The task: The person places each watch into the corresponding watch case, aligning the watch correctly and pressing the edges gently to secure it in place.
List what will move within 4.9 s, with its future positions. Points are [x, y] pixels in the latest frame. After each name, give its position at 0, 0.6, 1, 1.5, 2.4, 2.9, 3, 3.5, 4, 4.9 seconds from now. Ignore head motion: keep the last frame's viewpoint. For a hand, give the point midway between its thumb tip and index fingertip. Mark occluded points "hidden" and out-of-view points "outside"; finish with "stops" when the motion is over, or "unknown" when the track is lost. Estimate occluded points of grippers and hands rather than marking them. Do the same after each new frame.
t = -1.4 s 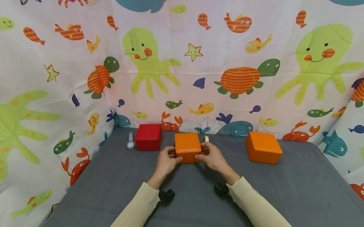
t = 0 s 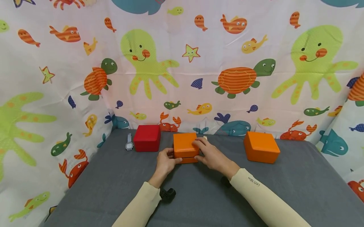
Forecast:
left hand: [180, 154] [180, 153] [180, 153] [180, 153] [180, 154] [180, 154] [180, 154] [180, 152] [180, 152] [188, 150]
right hand: [194, 149] [195, 150] [195, 150] [195, 148] [194, 131] [194, 124] [194, 123] [194, 119] [194, 118] [207, 141]

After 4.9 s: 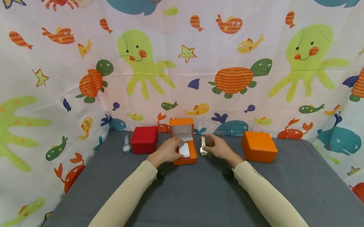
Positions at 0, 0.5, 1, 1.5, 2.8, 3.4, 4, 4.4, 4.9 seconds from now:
white watch cushion: [184, 150] [184, 150] [184, 147] [188, 145] [193, 148] [193, 146] [193, 146] [195, 149] [195, 151]
gold wristwatch: [204, 150] [203, 149] [203, 148] [203, 147] [199, 146] [200, 143] [199, 146] [201, 154] [201, 155]
left hand: [186, 150] [187, 150] [187, 147] [190, 145] [195, 145] [194, 145] [194, 145] [195, 148] [194, 149]
right hand: [205, 141] [204, 145] [203, 144] [204, 143] [200, 147] [201, 145] [201, 146] [202, 149] [201, 151]

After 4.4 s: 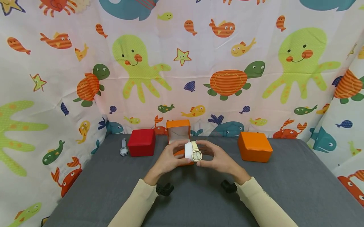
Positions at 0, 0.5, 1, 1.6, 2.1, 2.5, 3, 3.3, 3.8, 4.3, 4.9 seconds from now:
white watch cushion: [191, 151] [191, 152] [192, 153] [193, 154] [193, 154] [194, 154] [196, 157] [195, 158] [193, 155] [190, 155] [184, 149]
gold wristwatch: [196, 155] [196, 157] [195, 157] [195, 158] [195, 157] [194, 155] [197, 153] [196, 154] [193, 152] [190, 152] [184, 146]
left hand: [191, 150] [190, 151] [191, 152] [193, 153] [193, 153] [193, 152] [196, 156] [195, 156] [192, 152] [191, 153] [184, 148]
right hand: [198, 151] [197, 153] [197, 154] [196, 155] [196, 154] [195, 155] [197, 152] [197, 153] [196, 153] [194, 153] [186, 148]

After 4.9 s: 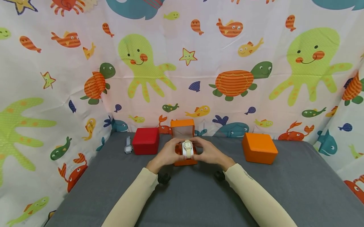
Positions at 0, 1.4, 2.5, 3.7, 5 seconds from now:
gold wristwatch: [188, 146] [184, 153] [184, 153] [184, 153] hidden
left hand: [188, 148] [182, 151] [178, 154] stops
right hand: [190, 148] [196, 133] [190, 124] [194, 149] [195, 149]

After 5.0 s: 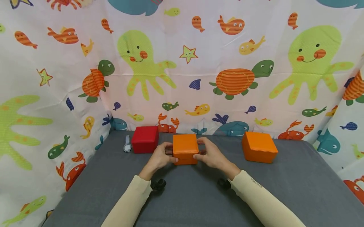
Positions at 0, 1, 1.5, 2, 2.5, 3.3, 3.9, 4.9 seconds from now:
small orange watch case: [185, 149] [198, 146] [217, 145] stops
left hand: [177, 151] [191, 146] [208, 144] [211, 144] [205, 146] [173, 149] [150, 145] [138, 139]
right hand: [196, 148] [209, 146] [227, 144] [229, 144] [227, 142] [197, 143] [176, 141] [157, 139]

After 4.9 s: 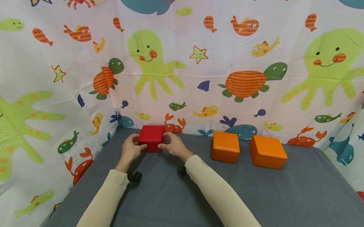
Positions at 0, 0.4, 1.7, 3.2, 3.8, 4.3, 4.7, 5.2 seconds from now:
red watch case: [151, 139] [152, 139] [180, 146] stops
left hand: [144, 140] [145, 141] [173, 149] stops
right hand: [163, 140] [164, 140] [191, 147] [188, 146] [189, 152] [189, 150] [188, 141] [186, 132]

